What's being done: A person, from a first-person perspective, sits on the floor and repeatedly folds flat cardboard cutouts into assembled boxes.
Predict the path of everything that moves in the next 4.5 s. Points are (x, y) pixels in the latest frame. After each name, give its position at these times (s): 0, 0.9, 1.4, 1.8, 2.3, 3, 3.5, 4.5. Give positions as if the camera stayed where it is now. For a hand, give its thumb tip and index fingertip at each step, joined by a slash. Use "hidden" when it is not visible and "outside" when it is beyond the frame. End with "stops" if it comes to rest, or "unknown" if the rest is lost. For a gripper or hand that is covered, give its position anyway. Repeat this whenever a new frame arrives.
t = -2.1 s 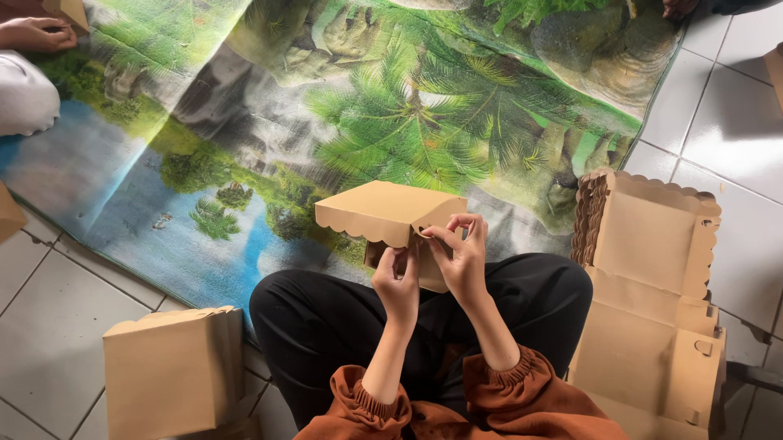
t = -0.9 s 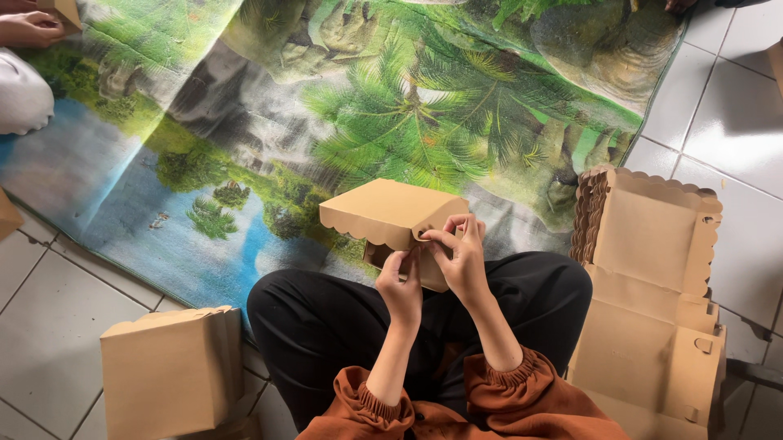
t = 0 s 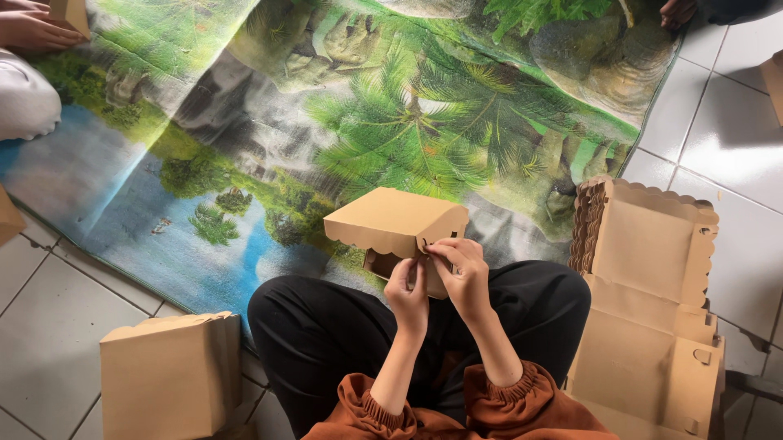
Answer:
folded brown cardboard box: (399, 231) (398, 230) (403, 230) (412, 219) (409, 220) (378, 206) (388, 208) (392, 214)
left hand: (421, 259)/(425, 263) (416, 259)/(426, 259) (417, 281)/(412, 261) (348, 244)/(363, 247) (333, 215)/(362, 227) (318, 223)/(331, 234) (353, 231)/(343, 230) (369, 255)/(350, 246)
right hand: (431, 253)/(430, 251) (428, 251)/(429, 245) (436, 251)/(446, 247) (460, 236)/(462, 241) (448, 248)/(450, 253) (425, 235)/(427, 244) (435, 244)/(439, 214) (430, 258)/(430, 236)

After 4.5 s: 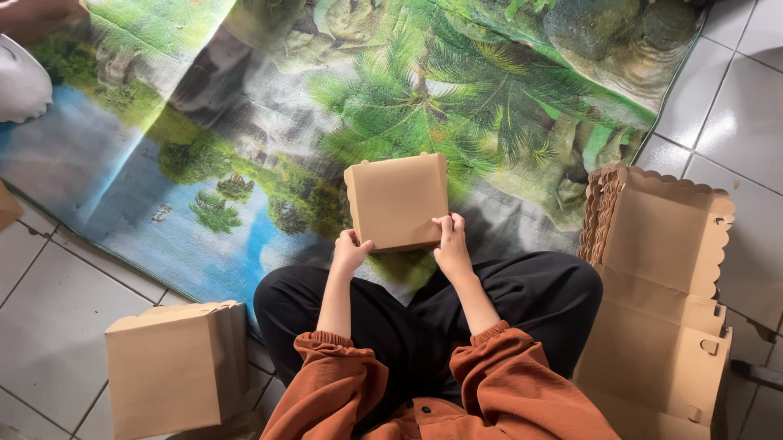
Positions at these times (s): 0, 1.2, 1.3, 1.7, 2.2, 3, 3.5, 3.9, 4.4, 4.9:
folded brown cardboard box: (398, 202) (403, 195) (405, 195) (402, 194) (402, 194) (404, 195) (420, 192) (386, 193) (168, 254) (91, 421)
left hand: (374, 243)/(354, 233) (368, 237)/(371, 205) (370, 236)/(372, 205) (371, 236)/(372, 206) (372, 230)/(372, 202) (369, 240)/(362, 204) (385, 219)/(374, 223) (367, 217)/(363, 222) (224, 320)/(212, 295) outside/(157, 428)
right hand: (437, 247)/(437, 225) (433, 167)/(443, 152) (434, 165)/(442, 151) (435, 188)/(444, 167) (454, 236)/(446, 203) (445, 235)/(449, 198) (467, 207)/(475, 209) (468, 205)/(467, 208) (487, 206)/(481, 209) (483, 207)/(476, 209)

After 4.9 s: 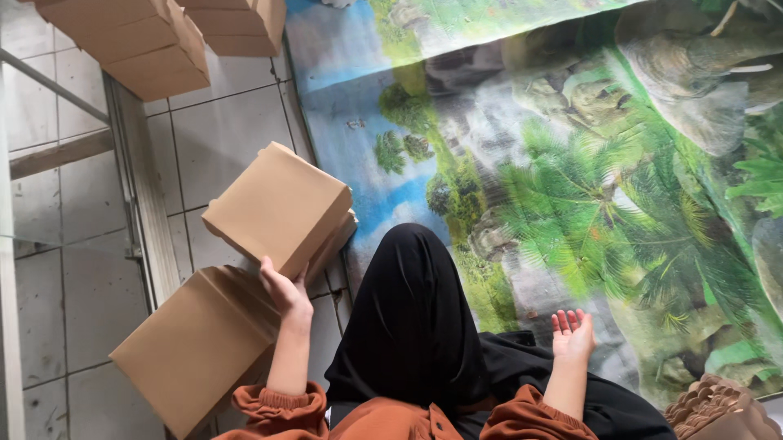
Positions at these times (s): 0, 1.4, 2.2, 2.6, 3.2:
folded brown cardboard box: (279, 210) (277, 238) hidden hidden hidden
flat scalloped cardboard cutout: (738, 418) (738, 418) outside outside outside
left hand: (264, 261)/(268, 253) (438, 367)/(424, 390) outside outside outside
right hand: (589, 314)/(578, 311) (575, 315)/(567, 308) outside outside outside

